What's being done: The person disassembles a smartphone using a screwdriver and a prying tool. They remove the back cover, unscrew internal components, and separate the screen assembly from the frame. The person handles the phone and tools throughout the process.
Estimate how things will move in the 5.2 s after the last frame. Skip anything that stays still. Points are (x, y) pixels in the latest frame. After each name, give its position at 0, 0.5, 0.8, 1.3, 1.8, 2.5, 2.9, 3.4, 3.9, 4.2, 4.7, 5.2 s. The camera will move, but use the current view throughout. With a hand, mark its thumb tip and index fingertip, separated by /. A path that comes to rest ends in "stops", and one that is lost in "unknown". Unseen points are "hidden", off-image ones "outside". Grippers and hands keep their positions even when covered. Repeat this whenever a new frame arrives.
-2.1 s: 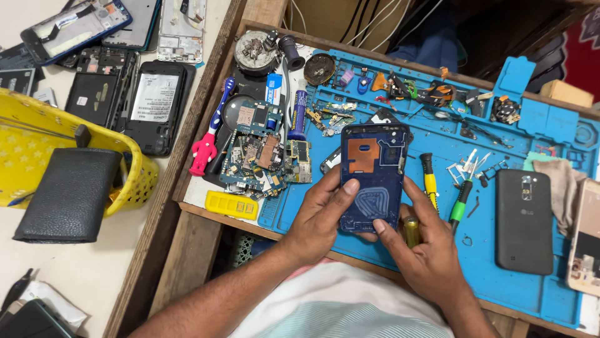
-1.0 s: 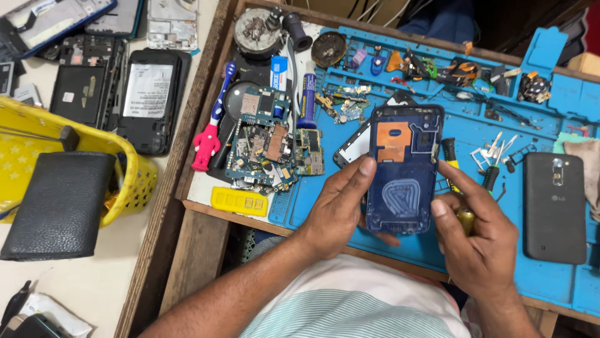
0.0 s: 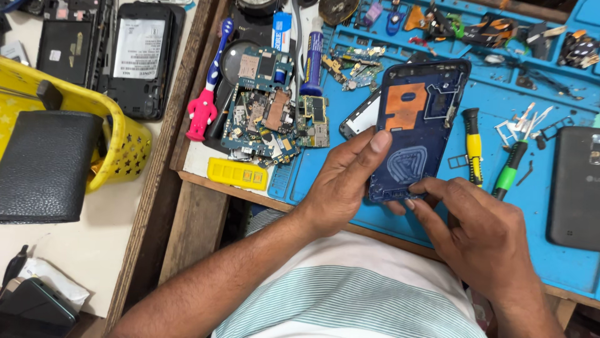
dark blue phone back cover: (417, 131) (407, 140) (379, 131) (345, 124) (361, 128) (354, 124) (338, 120) (351, 124) (378, 133) (355, 140) (344, 157) (338, 152)
translucent yellow screwdriver: (476, 214) (475, 219) (475, 223) (438, 249) (478, 229) (432, 259) (406, 242) (446, 254) (476, 237) (456, 256) (459, 258) (429, 256)
left hand: (380, 136)/(417, 141) (356, 128)/(425, 147) (327, 113)/(417, 128) (290, 111)/(382, 98) (306, 117)/(401, 107) (294, 110)/(396, 114) (280, 112)/(382, 104) (296, 126)/(389, 112) (375, 158)/(392, 107) (367, 166)/(377, 100) (374, 184)/(372, 122) (370, 173)/(361, 117)
right hand: (414, 206)/(420, 186) (407, 217)/(416, 193) (424, 212)/(450, 191) (432, 247)/(412, 244) (451, 225)/(471, 203) (413, 239)/(412, 224) (402, 239)/(389, 223) (419, 239)/(432, 223) (446, 226)/(449, 207) (428, 238)/(431, 224) (422, 239)/(422, 223) (405, 227)/(408, 215)

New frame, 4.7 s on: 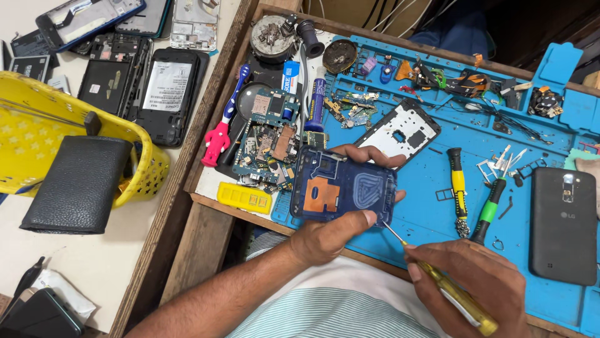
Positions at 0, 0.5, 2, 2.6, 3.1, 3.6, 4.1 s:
dark blue phone back cover: (343, 188) (337, 184) (352, 187) (422, 182) (415, 183) (421, 186) (378, 203)
translucent yellow screwdriver: (448, 286) (420, 283) (486, 262) (503, 274) (536, 259) (537, 266) (409, 296)
left hand: (369, 214)/(368, 158) (366, 203)/(358, 154) (302, 156)/(376, 159) (381, 186)/(392, 175) (382, 187)/(390, 181) (385, 191)/(390, 186) (333, 171)/(400, 147)
right hand: (414, 268)/(414, 252) (398, 256)/(400, 243) (443, 235)/(458, 223) (456, 240)/(444, 236) (498, 223)/(466, 224) (497, 229)/(467, 233) (379, 275)/(391, 263)

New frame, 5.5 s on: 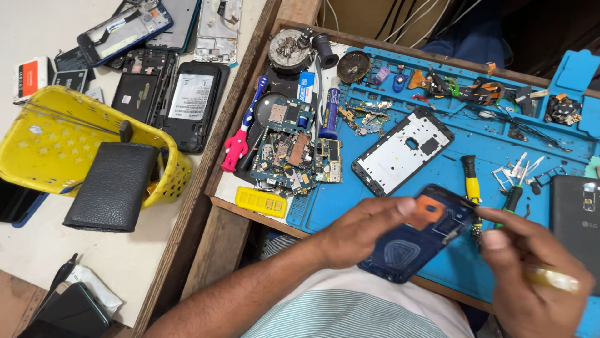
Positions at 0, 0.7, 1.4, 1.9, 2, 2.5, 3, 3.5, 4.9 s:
dark blue phone back cover: (417, 235) (427, 223) (427, 223) (427, 223) (427, 223) (427, 223) (427, 223) (427, 223) (441, 236)
black and silver phone midframe: (403, 152) (429, 144) (422, 157) (457, 219) (457, 219) (462, 223) (468, 214) (516, 247) (553, 173)
translucent yellow screwdriver: (548, 277) (499, 220) (503, 218) (509, 225) (501, 231) (493, 231) (536, 239) (556, 244) outside
left hand: (409, 202)/(435, 224) (413, 197)/(412, 145) (398, 161)/(400, 109) (423, 224)/(423, 179) (427, 227)/(419, 175) (422, 218)/(423, 188) (437, 209)/(450, 198) (453, 251)/(451, 191) (434, 229)/(427, 179)
right hand: (488, 235)/(491, 218) (479, 208)/(494, 185) (493, 212)/(504, 190) (488, 207)/(503, 192) (480, 216)/(492, 195) (471, 224)/(488, 187) (489, 215)/(511, 181) (503, 229)/(495, 200) (554, 214)/(552, 196)

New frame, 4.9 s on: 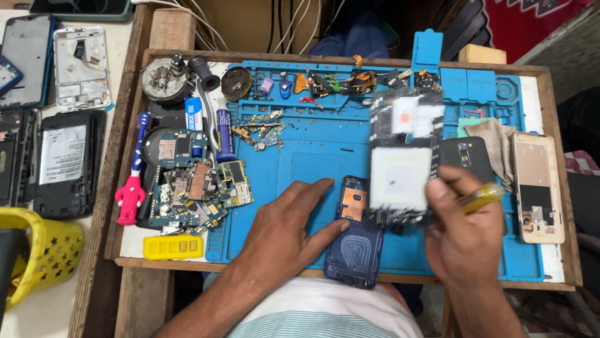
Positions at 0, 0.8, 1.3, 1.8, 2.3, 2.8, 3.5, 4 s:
dark blue phone back cover: (356, 232) (329, 189) (306, 203) (327, 165) (301, 190) (301, 213) (292, 208) (293, 219)
black and silver phone midframe: (405, 160) (408, 158) (356, 182) (315, 188) (316, 188) (315, 190) (307, 197) (316, 197)
translucent yellow screwdriver: (478, 199) (477, 197) (410, 209) hidden hidden hidden (326, 302) (325, 303)
left hand: (343, 229)/(328, 182) (294, 175)/(288, 136) (290, 172)/(307, 161) (312, 189)/(294, 133) (284, 168)/(284, 127) (261, 156)/(289, 126) (254, 152)/(295, 121) (266, 150)/(314, 126)
right hand: (435, 188)/(432, 172) (436, 186)/(435, 171) (375, 198)/(380, 190) (349, 208)/(344, 200) (334, 224)/(332, 221) (331, 243)/(329, 237) (323, 279)/(309, 260) (329, 278)/(308, 260)

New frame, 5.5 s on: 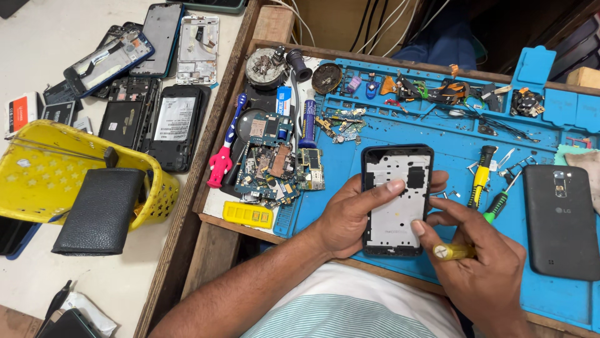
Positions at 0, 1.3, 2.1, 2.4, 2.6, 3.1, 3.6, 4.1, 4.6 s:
dark blue phone back cover: hidden hidden hidden hidden hidden hidden (403, 98) (388, 173) (427, 183)
black and silver phone midframe: (397, 201) (409, 210) (399, 182) (404, 170) (400, 165) (393, 162) (399, 156) (373, 189) (384, 194)
translucent yellow screwdriver: (452, 252) (488, 237) (483, 238) (491, 233) (508, 226) (498, 230) (478, 244) (441, 251) (483, 237)
left hand: (399, 182)/(428, 173) (366, 160)/(395, 180) (365, 155)/(386, 162) (389, 167)/(404, 165) (384, 169)/(397, 164) (382, 169)/(394, 162) (394, 178)/(357, 126) (412, 228)/(396, 154) (383, 201)/(398, 169)
right hand: (417, 227)/(437, 200) (437, 229)/(436, 219) (437, 229)/(435, 207) (442, 226)/(442, 202) (460, 215)/(444, 201) (448, 223)/(438, 199) (427, 227)/(440, 193) (394, 249)/(421, 188) (447, 231)/(444, 192)

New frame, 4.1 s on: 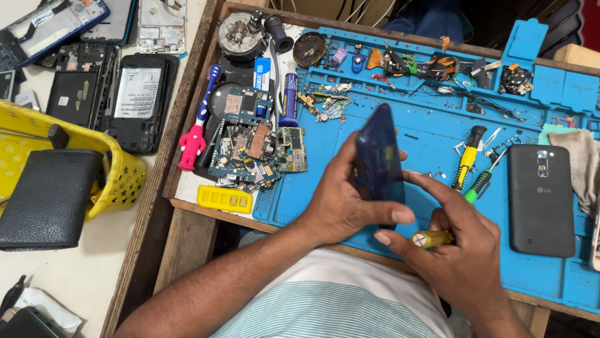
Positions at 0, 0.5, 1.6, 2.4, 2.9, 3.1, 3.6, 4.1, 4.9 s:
dark blue phone back cover: (382, 164) (427, 174) (390, 184) stops
black and silver phone midframe: (362, 174) (374, 179) (349, 161) (369, 178) (366, 181) (371, 174) (389, 161) (371, 177) (326, 148)
translucent yellow screwdriver: (432, 239) (476, 224) (426, 239) (393, 302) (413, 297) (463, 275) (511, 211) (499, 207) (532, 199)
left hand: (404, 217)/(388, 134) (373, 189)/(390, 151) (303, 133)/(380, 127) (338, 157)/(396, 149) (351, 168)/(384, 149) (345, 161)/(371, 130) (373, 157)/(383, 154) (391, 176)/(394, 156) (325, 128)/(351, 118)
right hand: (382, 236)/(414, 172) (439, 218)/(437, 176) (397, 225)/(406, 208) (376, 262)/(372, 243) (385, 249)/(394, 233) (411, 232)/(425, 220) (451, 205)/(461, 187) (441, 201)/(439, 185) (503, 188)/(513, 179)

